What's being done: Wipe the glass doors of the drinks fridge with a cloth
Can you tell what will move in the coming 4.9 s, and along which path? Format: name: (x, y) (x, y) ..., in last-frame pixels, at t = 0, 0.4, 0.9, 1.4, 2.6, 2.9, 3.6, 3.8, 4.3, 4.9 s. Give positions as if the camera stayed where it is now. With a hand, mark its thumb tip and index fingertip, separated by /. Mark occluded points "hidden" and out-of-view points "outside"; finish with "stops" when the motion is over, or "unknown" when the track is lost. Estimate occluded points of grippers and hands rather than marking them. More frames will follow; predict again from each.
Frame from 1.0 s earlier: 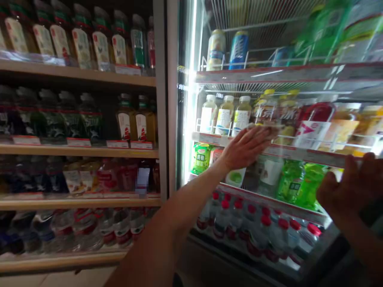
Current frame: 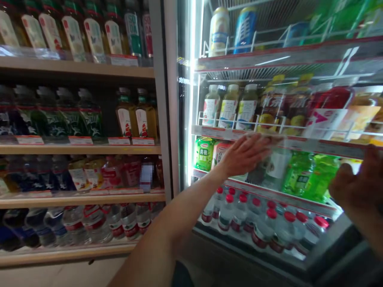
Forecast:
beige cleaning cloth: (262, 143) (261, 150) (270, 121) (271, 119) (368, 180) (275, 162) (327, 150) outside outside outside
left hand: (252, 157)/(264, 148) (254, 162)/(269, 154) (262, 142)/(279, 122) (227, 129)/(224, 108) (229, 152)/(230, 136) (228, 151)/(230, 136) unknown

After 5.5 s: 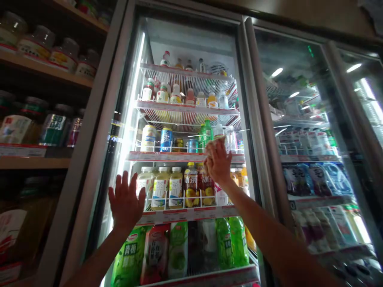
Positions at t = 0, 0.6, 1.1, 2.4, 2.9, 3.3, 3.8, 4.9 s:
beige cleaning cloth: (214, 147) (188, 157) (206, 149) (207, 173) (253, 191) (248, 194) (186, 196) (205, 221)
left hand: (143, 188)/(135, 173) (143, 188)/(134, 173) (142, 188)/(135, 173) (143, 188)/(135, 174) (142, 190)/(135, 175) (141, 193)/(135, 178) (142, 199)/(136, 183) (142, 205)/(137, 188)
right hand: (208, 159)/(207, 146) (183, 173)/(178, 159) (201, 161)/(200, 147) (208, 185)/(203, 173) (245, 194)/(251, 180) (240, 203)/(243, 187) (190, 214)/(182, 200) (208, 238)/(197, 229)

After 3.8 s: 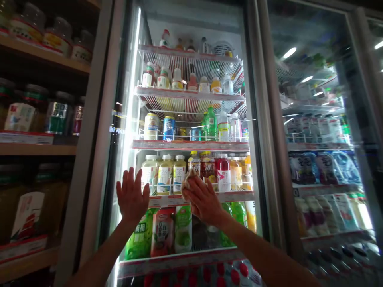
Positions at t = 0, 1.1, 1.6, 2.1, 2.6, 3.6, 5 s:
beige cleaning cloth: (190, 183) (209, 206) (248, 212) (230, 213) (189, 229) (195, 194) (249, 198)
left hand: (149, 184)/(142, 170) (149, 189)/(143, 174) (152, 217)/(147, 202) (152, 218)/(147, 204) (149, 224)/(147, 210) (146, 235)/(146, 218) (172, 220)/(173, 205)
right hand: (194, 198)/(187, 186) (212, 221)/(201, 212) (245, 222)/(239, 209) (229, 228)/(223, 217) (195, 245)/(182, 236) (195, 216)/(187, 204) (245, 212)/(242, 199)

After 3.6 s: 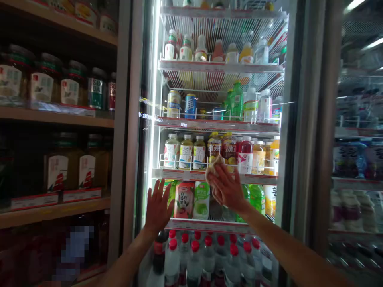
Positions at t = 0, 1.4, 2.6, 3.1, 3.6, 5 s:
beige cleaning cloth: (215, 170) (271, 180) (223, 185) (220, 181) (222, 178) (250, 151)
left hand: (171, 198)/(171, 184) (193, 190)/(195, 176) (193, 191)/(194, 178) (192, 193)/(193, 180) stops
right hand: (214, 189)/(208, 178) (265, 193)/(264, 180) (224, 200)/(217, 189) (224, 194)/(215, 184) (226, 192)/(217, 182) (247, 160)/(247, 146)

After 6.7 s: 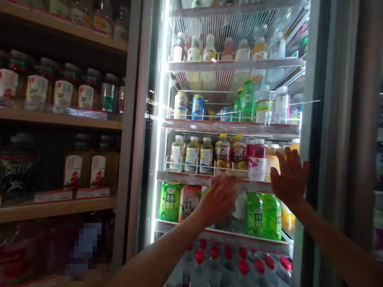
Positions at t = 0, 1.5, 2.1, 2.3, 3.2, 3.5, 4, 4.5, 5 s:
beige cleaning cloth: (226, 182) (207, 158) (236, 169) (171, 133) (231, 152) (175, 119) (174, 121) (195, 128) (199, 151)
left hand: (228, 199)/(239, 188) (217, 178)/(220, 165) (234, 189)/(243, 179) (188, 150)/(188, 138) (233, 173)/(243, 159) (191, 132)/(186, 115) (189, 135)/(186, 120) (206, 146)/(208, 129) (207, 171)/(212, 158)
right hand: (272, 168)/(277, 151) (264, 176)/(270, 159) (264, 178)/(270, 161) (264, 178)/(270, 161) (264, 177)/(270, 161) (263, 179)/(271, 163) (255, 149)/(262, 133) (252, 153)/(250, 138) (254, 154)/(251, 140)

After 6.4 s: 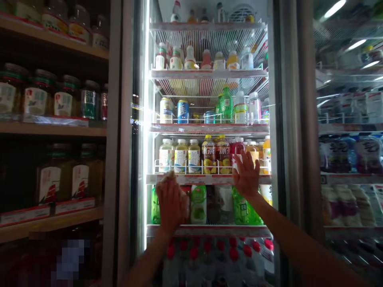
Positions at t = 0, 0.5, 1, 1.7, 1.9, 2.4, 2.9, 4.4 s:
beige cleaning cloth: (171, 187) (151, 189) (144, 184) (203, 178) (171, 168) (184, 168) (208, 166) (219, 184)
left hand: (183, 198)/(180, 185) (169, 200)/(163, 188) (163, 190)/(152, 180) (212, 195)/(215, 183) (185, 184)/(184, 170) (195, 183)/(197, 170) (220, 186)/(218, 167) (187, 190)/(182, 175)
right hand: (233, 169)/(234, 154) (234, 173)/(235, 158) (234, 177)/(236, 162) (237, 185)/(238, 170) (237, 186)/(238, 171) (237, 186)/(238, 171) (238, 185)/(239, 169) (213, 199)/(210, 185)

